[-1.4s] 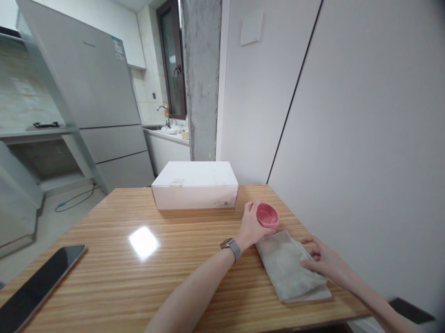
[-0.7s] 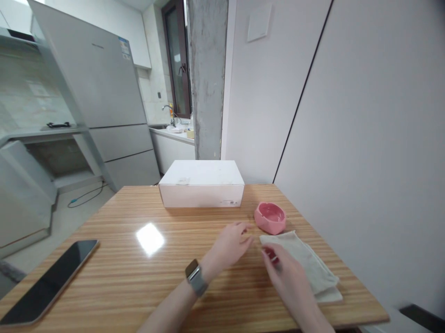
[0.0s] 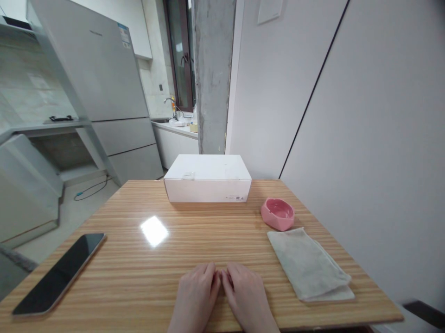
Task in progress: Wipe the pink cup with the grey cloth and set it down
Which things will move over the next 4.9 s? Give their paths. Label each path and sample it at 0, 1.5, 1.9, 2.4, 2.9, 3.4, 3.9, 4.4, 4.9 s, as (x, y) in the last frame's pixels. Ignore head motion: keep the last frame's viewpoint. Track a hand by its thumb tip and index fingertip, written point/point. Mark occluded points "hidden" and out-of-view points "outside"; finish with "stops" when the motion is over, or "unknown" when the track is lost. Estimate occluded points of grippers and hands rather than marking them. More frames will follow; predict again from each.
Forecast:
pink faceted cup: (278, 215) (278, 215) (278, 215) (278, 215) (278, 215) (282, 215) (256, 210) (165, 208) (165, 210)
left hand: (212, 273)/(214, 283) (213, 272)/(215, 283) (212, 273)/(215, 283) (213, 273)/(215, 283) (211, 266)/(214, 273) (291, 234)/(273, 193) (263, 229)/(248, 195) (170, 215)/(155, 198) (170, 216)/(155, 201)
right hand: (228, 272)/(226, 283) (227, 272)/(225, 285) (226, 272)/(225, 284) (226, 271)/(225, 285) (228, 274)/(224, 284) (226, 274)/(224, 282) (229, 275)/(224, 280) (228, 272)/(225, 283) (276, 279)/(277, 267)

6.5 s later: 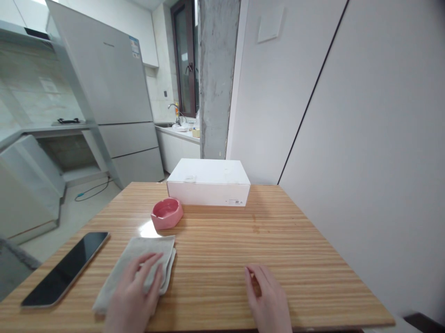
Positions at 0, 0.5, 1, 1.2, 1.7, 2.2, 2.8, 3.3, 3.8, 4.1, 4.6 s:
pink faceted cup: (168, 213) (168, 213) (168, 213) (168, 213) (168, 213) (168, 213) (168, 213) (168, 213) (175, 212) (179, 211) (211, 214)
left hand: (160, 270)/(162, 255) (208, 279)/(209, 287) (208, 279)/(209, 290) (208, 280)/(209, 292) (208, 279)/(208, 291) (207, 279)/(208, 291) (208, 279)/(208, 292) (206, 279)/(208, 286) unknown
right hand: (248, 273)/(244, 271) (227, 269)/(228, 281) (226, 275)/(224, 283) (226, 275)/(225, 286) stops

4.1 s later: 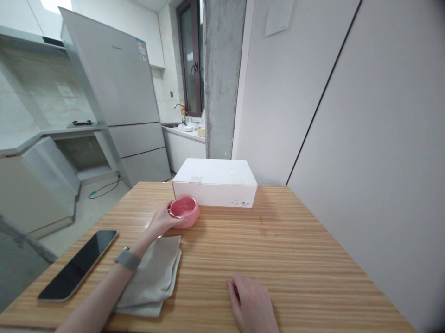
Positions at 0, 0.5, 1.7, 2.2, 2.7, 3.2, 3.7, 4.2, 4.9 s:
pink faceted cup: (184, 212) (217, 215) (217, 216) (217, 216) (219, 214) (225, 224) (212, 216) (212, 221) (203, 241)
grey cloth: (153, 276) (153, 276) (187, 260) (253, 276) (263, 217) (240, 209) (221, 239) (224, 225) (218, 240)
left hand: (188, 218)/(182, 203) (222, 226)/(213, 205) (179, 274)/(187, 257) (253, 317)/(265, 286) (226, 227)/(215, 203) (213, 207)/(219, 205) (210, 209)/(221, 217) (209, 211)/(220, 212) (214, 211)/(222, 222)
right hand: (233, 279)/(232, 292) (232, 280)/(233, 292) (234, 279)/(219, 281) (261, 264)/(243, 267) (260, 213)/(257, 211) (243, 219)/(239, 208) (222, 257)/(212, 237) (220, 243)/(211, 220) (213, 258)/(204, 238)

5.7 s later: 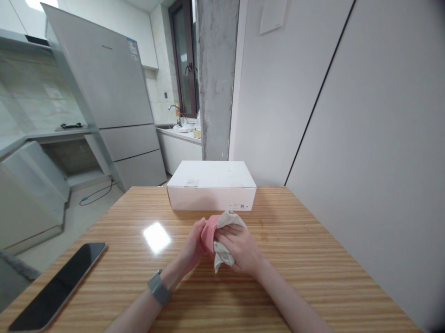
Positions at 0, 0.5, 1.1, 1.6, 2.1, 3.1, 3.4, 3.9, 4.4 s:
pink faceted cup: (210, 233) (205, 245) (218, 226) (206, 247) (219, 228) (213, 240) (211, 245) stops
grey cloth: (227, 240) (222, 247) (234, 230) (223, 250) (232, 231) (228, 244) (225, 245) (227, 242) (228, 239)
left hand: (208, 218)/(223, 221) (211, 219)/(222, 226) (214, 223)/(226, 221) (211, 221)/(217, 229) (213, 226)/(221, 223) (210, 222)/(217, 224) (213, 224)/(221, 235) (213, 225)/(217, 238) (215, 226)/(217, 239)
right hand: (220, 256)/(210, 239) (214, 265)/(205, 246) (225, 244)/(217, 234) (215, 267)/(208, 252) (226, 248)/(217, 232) (221, 258)/(212, 244) (216, 266)/(211, 247) (220, 251)/(218, 252) (220, 243)/(218, 250)

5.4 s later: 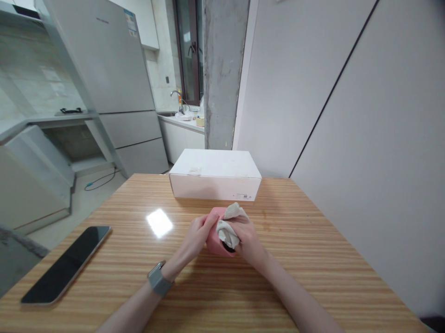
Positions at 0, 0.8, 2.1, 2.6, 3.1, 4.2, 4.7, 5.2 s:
pink faceted cup: (217, 232) (219, 226) (221, 216) (223, 220) (223, 223) (226, 229) (229, 217) (229, 224)
grey cloth: (231, 227) (234, 218) (237, 212) (249, 207) (245, 209) (243, 208) (250, 209) (250, 210)
left hand: (217, 212)/(220, 229) (217, 211)/(225, 220) (213, 208)/(222, 203) (209, 205)/(223, 205) (209, 205)/(223, 207) (212, 209)/(228, 219) (216, 212)/(227, 217) (226, 236)/(216, 200)
right hand: (225, 233)/(218, 234) (227, 225)/(222, 230) (239, 213)/(235, 211) (250, 198)/(240, 200) (244, 201)/(228, 204) (244, 203)/(233, 201) (249, 206)/(244, 200) (246, 203)/(234, 204)

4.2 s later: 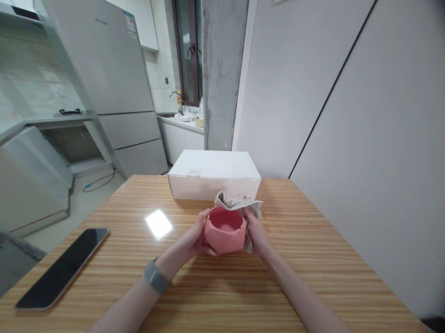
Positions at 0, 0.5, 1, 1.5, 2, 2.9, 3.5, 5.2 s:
pink faceted cup: (225, 230) (228, 218) (228, 226) (223, 220) (230, 220) (216, 216) (221, 223) (211, 214)
grey cloth: (243, 209) (250, 211) (249, 212) (245, 213) (249, 212) (239, 216) (240, 210) (227, 218)
left hand: (211, 210)/(227, 221) (215, 214)/(226, 218) (225, 238)/(215, 202) (221, 225)/(213, 201) (217, 218)/(215, 204) (221, 221)/(206, 201) (223, 229)/(214, 202) (218, 216)/(222, 215)
right hand: (243, 204)/(232, 203) (248, 207)/(244, 201) (245, 204)/(234, 205) (244, 207)/(235, 201) (247, 206)/(239, 203) (240, 211)/(235, 206) (239, 205)/(229, 207) (223, 227)/(219, 212)

